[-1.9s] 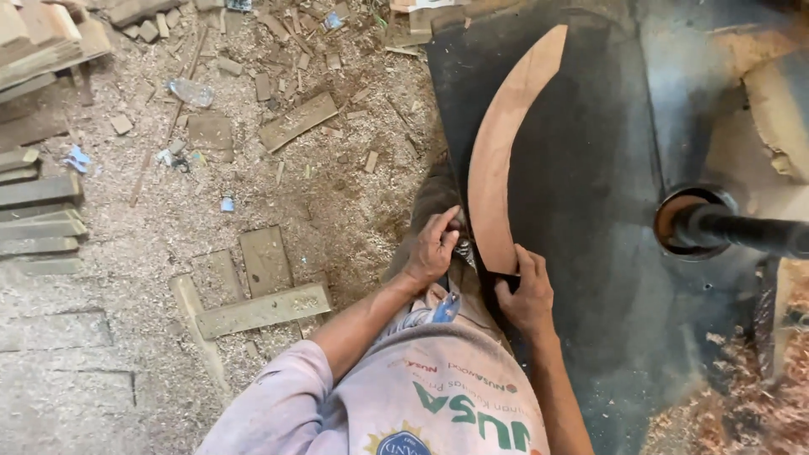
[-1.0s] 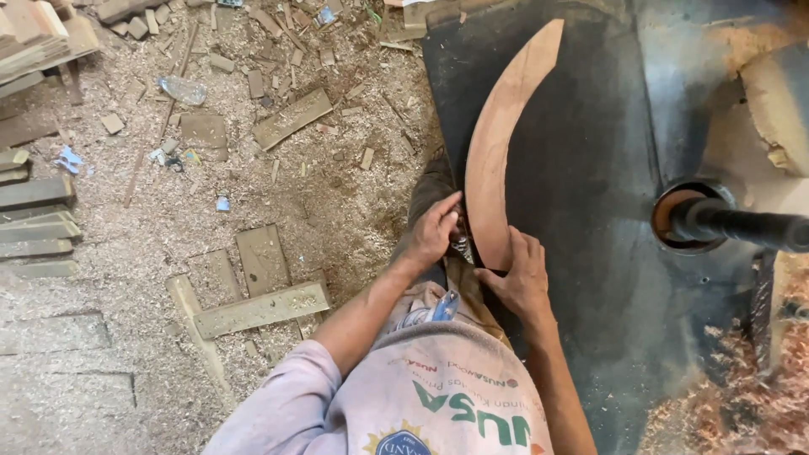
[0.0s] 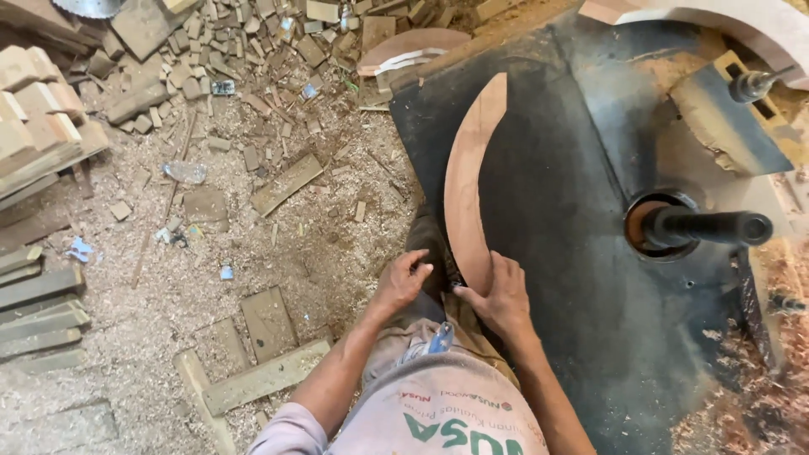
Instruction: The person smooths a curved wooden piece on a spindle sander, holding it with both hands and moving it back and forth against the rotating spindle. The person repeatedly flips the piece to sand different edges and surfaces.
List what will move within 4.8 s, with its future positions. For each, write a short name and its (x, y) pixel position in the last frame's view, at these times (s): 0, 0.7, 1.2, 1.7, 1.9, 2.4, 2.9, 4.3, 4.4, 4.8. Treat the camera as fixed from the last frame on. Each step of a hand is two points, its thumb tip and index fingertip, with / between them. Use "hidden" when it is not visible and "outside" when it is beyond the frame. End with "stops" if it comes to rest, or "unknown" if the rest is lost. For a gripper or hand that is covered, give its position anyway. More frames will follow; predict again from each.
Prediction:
curved wooden piece: (463, 179) (526, 264) (554, 287) (597, 291) (615, 295) (630, 293) (640, 287) (644, 274) stops
left hand: (430, 269)/(428, 255) (505, 209)/(503, 186) (572, 194)/(571, 165) (621, 203)/(628, 176) (641, 203)/(644, 176) (654, 194)/(659, 168) (670, 187)/(670, 161) (678, 174)/(679, 150) stops
right hand: (459, 291)/(494, 252) (552, 359)/(580, 321) (566, 362)/(612, 347) (605, 369)/(653, 364) (624, 367)/(675, 363) (643, 358)/(689, 358) (653, 353)/(697, 350) (665, 338)/(710, 338) stops

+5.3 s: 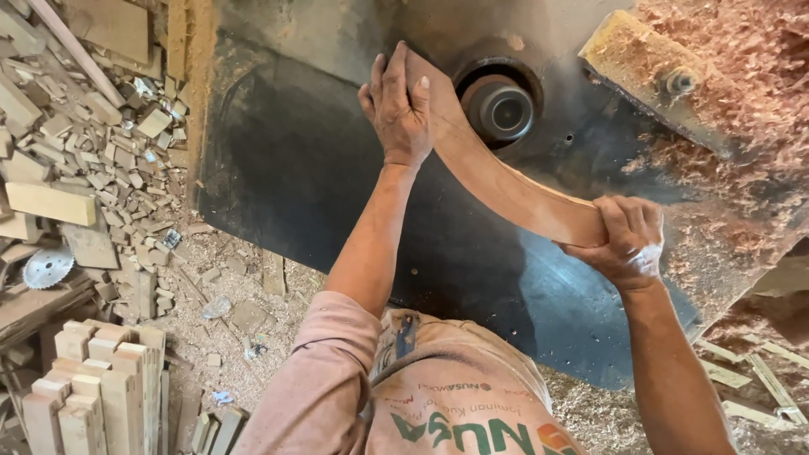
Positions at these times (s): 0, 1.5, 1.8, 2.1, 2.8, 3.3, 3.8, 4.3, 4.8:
curved wooden piece: (496, 185) (490, 172) (490, 171) (487, 169) (482, 161) (481, 158) (461, 152) stops
left hand: (422, 81)/(406, 50) (415, 69)/(397, 39) (413, 67)/(394, 37) (411, 64)/(391, 33) (404, 53)/(383, 23) (398, 49)/(378, 18) (384, 52)/(364, 19) (383, 49)/(361, 17) (380, 46)/(357, 14)
right hand: (556, 242)/(599, 205) (550, 222)/(594, 194) (551, 229)/(595, 192) (550, 222)/(593, 187) (552, 206)/(587, 180) (548, 199)/(588, 173) (535, 195)/(570, 169) (530, 195)/(567, 167) (530, 192)/(566, 162)

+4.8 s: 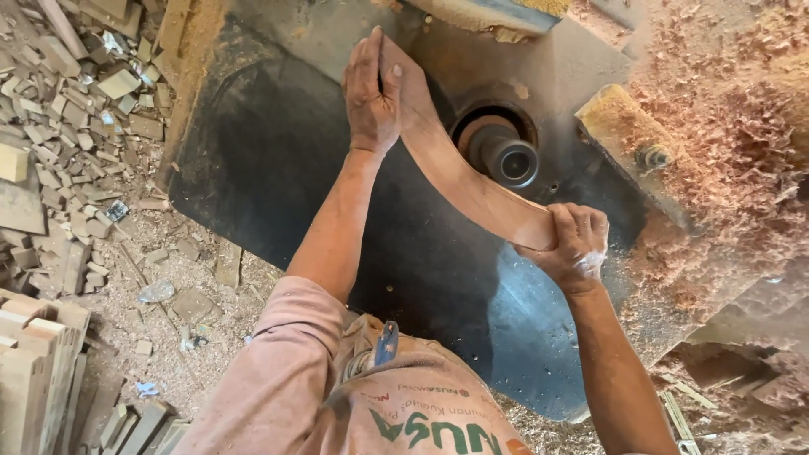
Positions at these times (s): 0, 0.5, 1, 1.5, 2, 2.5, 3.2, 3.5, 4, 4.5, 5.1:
curved wooden piece: (460, 182) (451, 176) (429, 180) (343, 252) (253, 364) (418, 304) (456, 293) (459, 292) (491, 264) (500, 257) (503, 252)
left hand: (395, 68)/(378, 34) (388, 65)/(372, 29) (368, 69)/(350, 30) (392, 316)/(410, 277) (300, 433)/(280, 354) (359, 292)/(390, 266) (375, 236)/(340, 205) (398, 229)/(380, 197) (434, 191)/(416, 161) (443, 182)/(427, 149) (444, 173)/(430, 141)
right hand: (514, 231)/(551, 210) (510, 231)/(546, 207) (486, 238)/(526, 214) (410, 334)/(424, 296) (687, 387)/(756, 427) (452, 355)/(480, 318) (500, 343)/(532, 317) (517, 336)/(548, 307) (543, 312)/(580, 284) (548, 305)/(588, 278) (553, 302)/(592, 275)

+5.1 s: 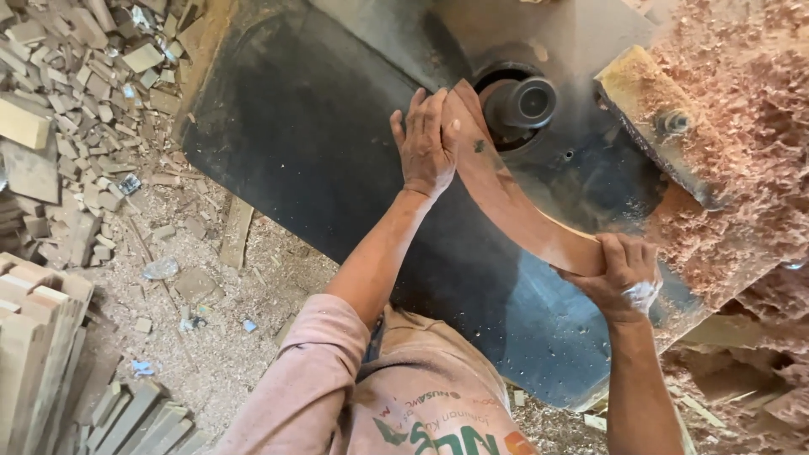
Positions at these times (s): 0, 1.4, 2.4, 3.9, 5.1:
curved wooden piece: (511, 210) (502, 183) (485, 174) (506, 216) (514, 206)
left hand: (456, 122)/(444, 89) (444, 92)/(435, 64) (427, 76)/(417, 48) (452, 135)/(436, 102) (458, 123)/(446, 95)
right hand: (559, 268)/(601, 238) (549, 239)/(596, 211) (529, 225)/(575, 197) (565, 277)/(601, 239) (565, 269)/(609, 239)

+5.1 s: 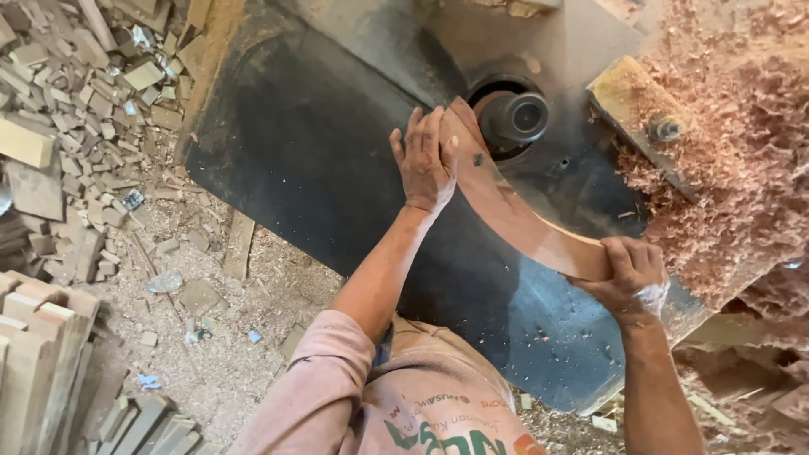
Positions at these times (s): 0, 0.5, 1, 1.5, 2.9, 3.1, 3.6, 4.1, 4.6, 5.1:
curved wooden piece: (511, 216) (515, 211) (511, 200) (508, 192) (489, 188) (487, 186) (484, 180) (480, 174) (474, 167) (463, 170)
left hand: (453, 138)/(441, 111) (452, 129)/(442, 103) (451, 120)/(440, 94) (449, 113)/(436, 86) (423, 99)/(413, 73) (422, 96)/(411, 70) (418, 90)/(407, 63) (416, 83)/(403, 55) (407, 73)/(395, 46) (395, 70)/(387, 43)
right hand: (564, 276)/(606, 245) (568, 269)/(611, 235) (564, 260)/(608, 226) (566, 255)/(606, 219) (538, 235)/(579, 207) (536, 232)/(578, 205) (535, 229)/(577, 202) (534, 218)/(570, 195) (527, 213)/(566, 185) (515, 216)/(547, 190)

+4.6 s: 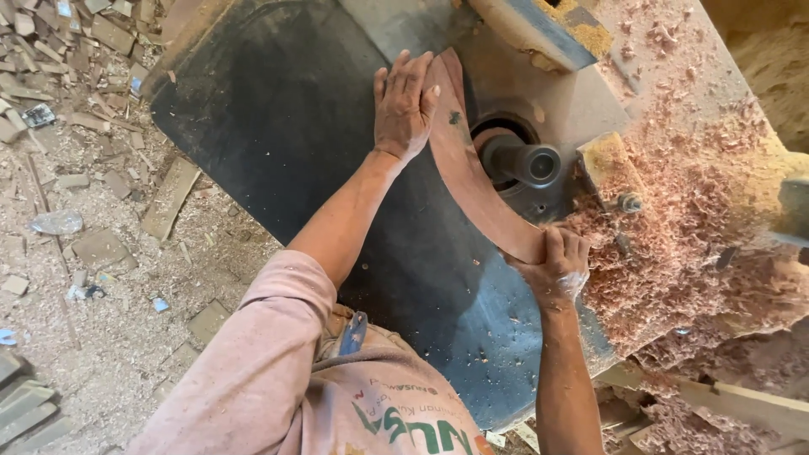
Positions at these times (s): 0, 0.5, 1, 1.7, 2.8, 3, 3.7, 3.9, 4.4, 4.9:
curved wooden piece: (471, 192) (462, 193) (477, 256) (488, 257) (493, 251) (492, 249) (493, 240) (494, 236) (496, 231) (496, 222)
left hand: (434, 86)/(429, 56) (425, 80)/(422, 51) (445, 167)/(436, 134) (457, 167)/(450, 134) (465, 162)/(459, 129) (465, 159)/(459, 127) (465, 151)/(457, 117) (467, 146)/(459, 112) (464, 135)/(459, 106) (466, 127)/(459, 98)
right hand: (506, 246)/(547, 230) (495, 246)/(532, 231) (513, 313)/(548, 289) (522, 316)/(556, 292) (525, 314)/(561, 288) (525, 311)/(560, 286) (525, 304)/(561, 278) (527, 299)/(562, 274) (527, 288)/(565, 267) (527, 284)/(566, 264)

